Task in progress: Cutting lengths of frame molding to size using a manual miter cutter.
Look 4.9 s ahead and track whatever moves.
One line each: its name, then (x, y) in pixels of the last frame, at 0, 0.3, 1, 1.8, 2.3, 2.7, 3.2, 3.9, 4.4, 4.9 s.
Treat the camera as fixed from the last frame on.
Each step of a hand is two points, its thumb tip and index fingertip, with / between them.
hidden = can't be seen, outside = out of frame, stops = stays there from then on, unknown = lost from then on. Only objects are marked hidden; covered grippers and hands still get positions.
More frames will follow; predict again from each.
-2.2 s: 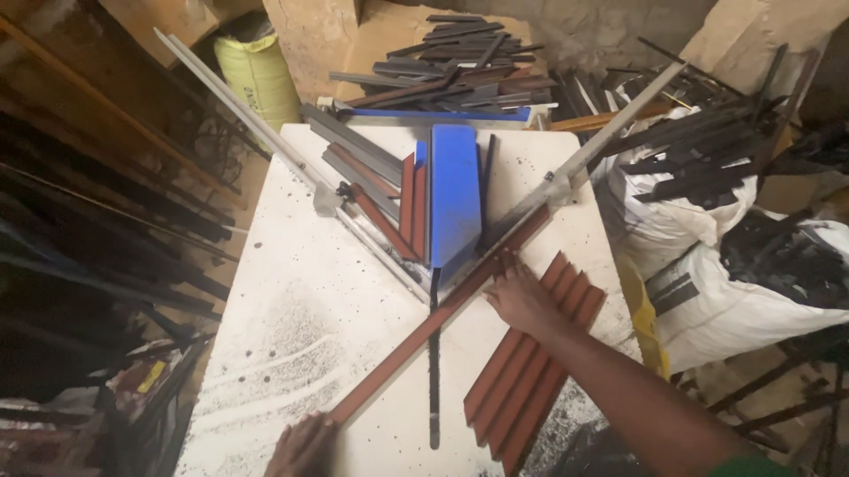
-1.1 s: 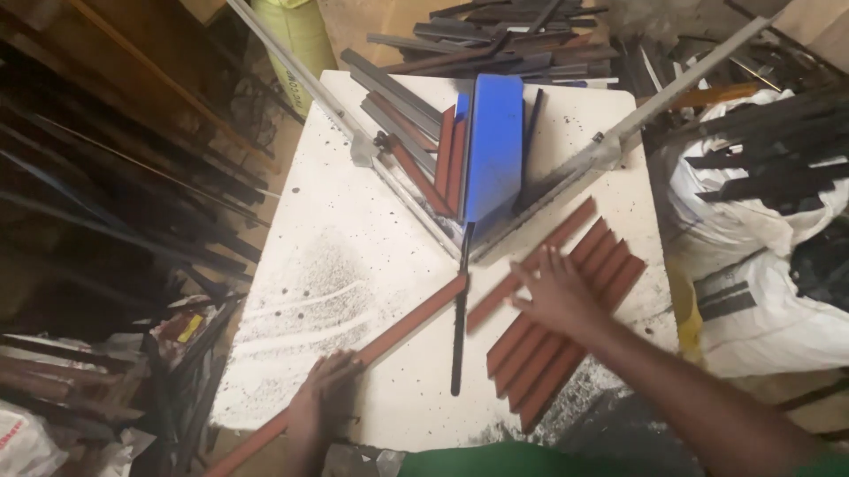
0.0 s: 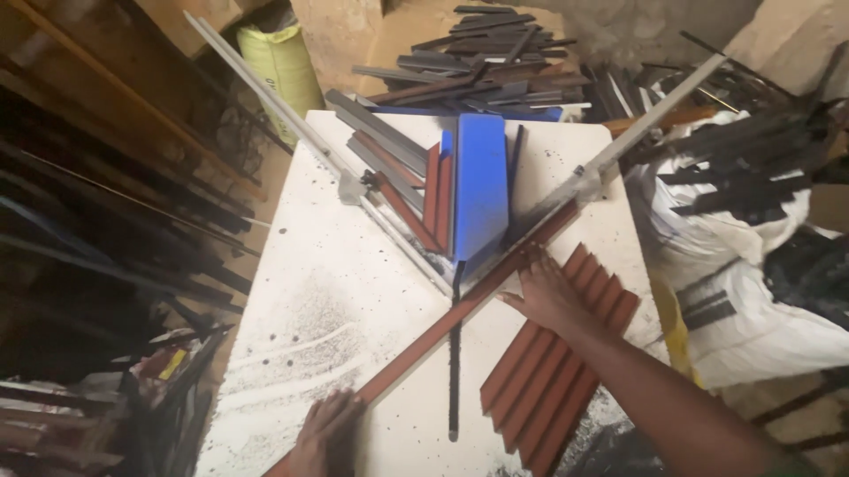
long red-brown molding strip: (411, 355) (403, 351) (353, 408) (435, 335) (411, 334) (406, 345) (451, 360) (501, 275) (500, 272) (531, 313)
mitered red-brown molding piece: hidden hidden (531, 321) (540, 361) stops
left hand: (350, 437)/(359, 394) (336, 405)/(361, 381) (364, 416)/(375, 393) (350, 429)/(353, 405) (321, 405)/(359, 380) (332, 410)/(356, 390) (441, 366)/(442, 354) (312, 408)/(308, 398) (307, 395)/(305, 383) (313, 406)/(313, 395)
right hand: (498, 292)/(523, 258) (492, 282)/(516, 261) (508, 335)/(517, 306) (512, 280)/(531, 261) (495, 271)/(517, 250) (501, 287)/(517, 247) (480, 372)/(489, 331) (493, 295)/(523, 257) (488, 290)/(511, 267) (529, 324)/(528, 299)

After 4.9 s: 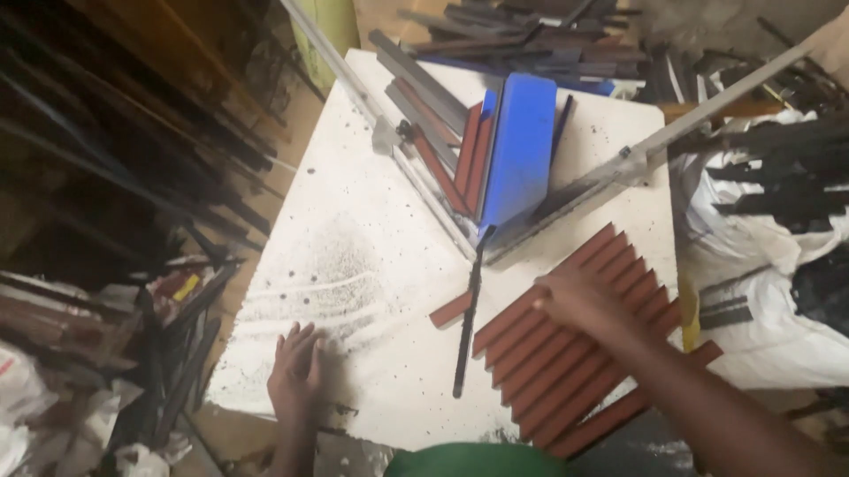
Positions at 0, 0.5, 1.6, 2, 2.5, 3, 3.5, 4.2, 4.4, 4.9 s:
long red-brown molding strip: (544, 288) (537, 302) (426, 236) (423, 216) (413, 216) (326, 321) (303, 310) stops
mitered red-brown molding piece: (547, 306) (547, 306) (547, 306) (547, 306) (550, 297) (526, 291) (435, 265) (428, 223) (419, 210) (394, 274)
mitered red-brown molding piece: (560, 318) (560, 318) (560, 318) (560, 318) (560, 318) (560, 318) (560, 318) (560, 318) (560, 318) (554, 353)
short molding offcut: (451, 311) (449, 328) (400, 390) stops
left hand: (322, 347)/(322, 337) (443, 345)/(458, 330) (433, 260)/(426, 220) (447, 253)/(424, 198) (444, 254)/(422, 198) (389, 322)/(370, 294) (443, 264)/(424, 240) (440, 252)/(421, 197) (437, 240)/(419, 189) (423, 295)/(406, 261)
right hand: (541, 297)/(543, 273) (600, 262)/(602, 251) (619, 349)/(615, 333) (641, 332)/(638, 311) (610, 270)/(600, 251) (588, 295)/(590, 282) (540, 355)/(533, 339) (646, 361)/(638, 342) (651, 339)/(643, 326) (610, 308)/(606, 293)

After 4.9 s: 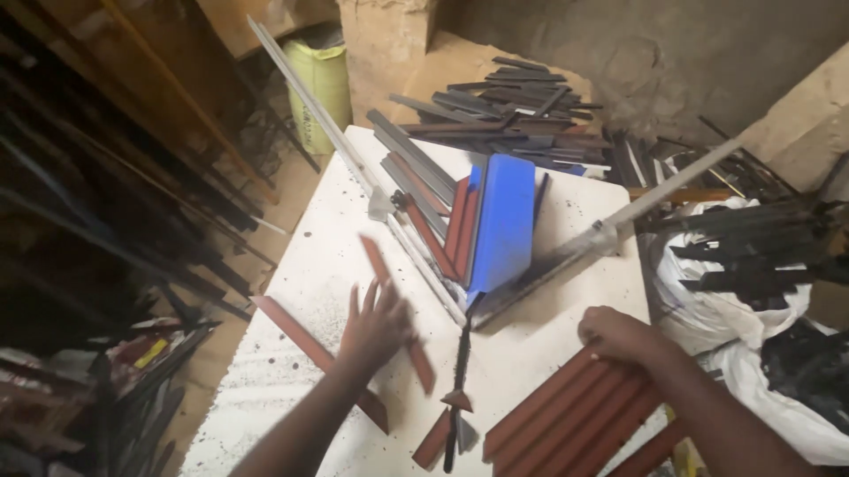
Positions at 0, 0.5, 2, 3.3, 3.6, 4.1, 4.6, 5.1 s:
mitered red-brown molding piece: (398, 315) (330, 403) stops
mitered red-brown molding piece: (545, 396) (541, 394) (435, 292) (423, 303) (361, 428) (323, 409) stops
mitered red-brown molding piece: (558, 411) (558, 411) (558, 411) (563, 422) (564, 434) (423, 336) (427, 300) (416, 266)
left hand: (419, 339)/(403, 305) (347, 395)/(344, 375) (422, 309)/(413, 266) (435, 310)/(414, 266) (372, 410)/(357, 371) (431, 354)/(415, 324) (423, 319)/(420, 283) (431, 301)/(415, 253)
right hand: (594, 357)/(590, 342) (605, 361)/(606, 349) (635, 472)/(625, 449) (616, 371)/(594, 343) (618, 386)/(617, 368) (515, 381)/(509, 364) (653, 458)/(644, 437) (647, 417)/(640, 398)

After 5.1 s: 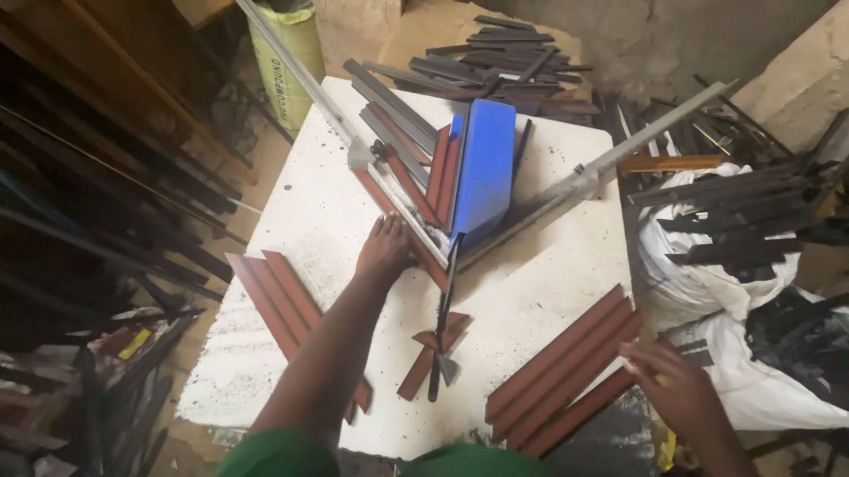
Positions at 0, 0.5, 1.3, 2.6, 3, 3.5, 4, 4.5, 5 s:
mitered red-brown molding piece: (402, 229) (363, 295) (278, 350) stops
mitered red-brown molding piece: (554, 350) (538, 395) (391, 276) (348, 307) (295, 328) stops
mitered red-brown molding piece: (564, 367) (564, 367) (564, 367) (548, 423) (433, 330) (390, 272) (396, 241) (375, 251) (286, 320)
mitered red-brown molding piece: (573, 383) (573, 383) (573, 383) (573, 383) (573, 383) (573, 383) (573, 383) (560, 408) (428, 316)
left hand: (418, 266)/(401, 218) (402, 321)/(383, 287) (403, 290)/(395, 263) (397, 327)/(378, 293) (386, 365)/(372, 333) (410, 280)/(399, 257) (417, 280)/(393, 227) (413, 277)/(395, 231) (384, 353)/(367, 318)
right hand: (630, 367)/(623, 350) (600, 344)/(596, 333) (559, 345)/(552, 333) (613, 371)/(605, 353) (515, 334)/(517, 322) (591, 367)/(588, 354) (639, 384)/(636, 369) (622, 363)/(606, 349) (510, 345)/(505, 321)

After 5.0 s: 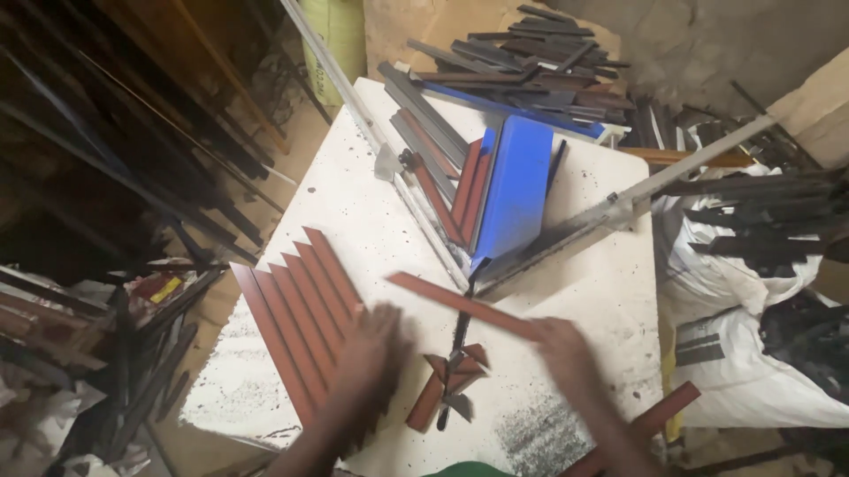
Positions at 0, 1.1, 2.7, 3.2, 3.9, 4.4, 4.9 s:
mitered red-brown molding piece: (467, 307) (428, 233) (350, 296) stops
mitered red-brown molding piece: (637, 429) (637, 429) (415, 268) (422, 271) (431, 259) (424, 240) (413, 254)
left hand: (413, 342)/(398, 306) (445, 270)/(427, 215) (408, 283)/(422, 261) (426, 289)/(417, 261) (446, 298)/(425, 242) (441, 275)/(427, 229) (438, 292)/(420, 248)
right hand: (538, 347)/(535, 321) (687, 420)/(690, 399) unknown

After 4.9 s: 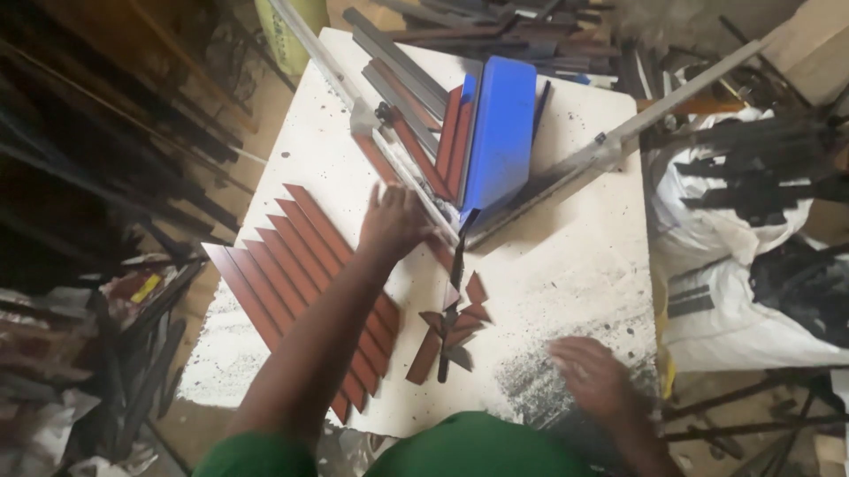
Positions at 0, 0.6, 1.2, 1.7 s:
long red-brown molding strip: (265, 331) (257, 321) (241, 296) (300, 300)
mitered red-brown molding piece: (403, 203) (344, 231) stops
short molding offcut: (424, 356) (441, 326) (464, 275) (464, 275)
left hand: (432, 238)/(411, 195) (312, 345)/(289, 313) (305, 336)/(295, 313) (426, 371)/(415, 346)
right hand: (555, 366)/(553, 356) (432, 349)/(433, 315) (573, 270)/(585, 267) (658, 252)/(649, 246)

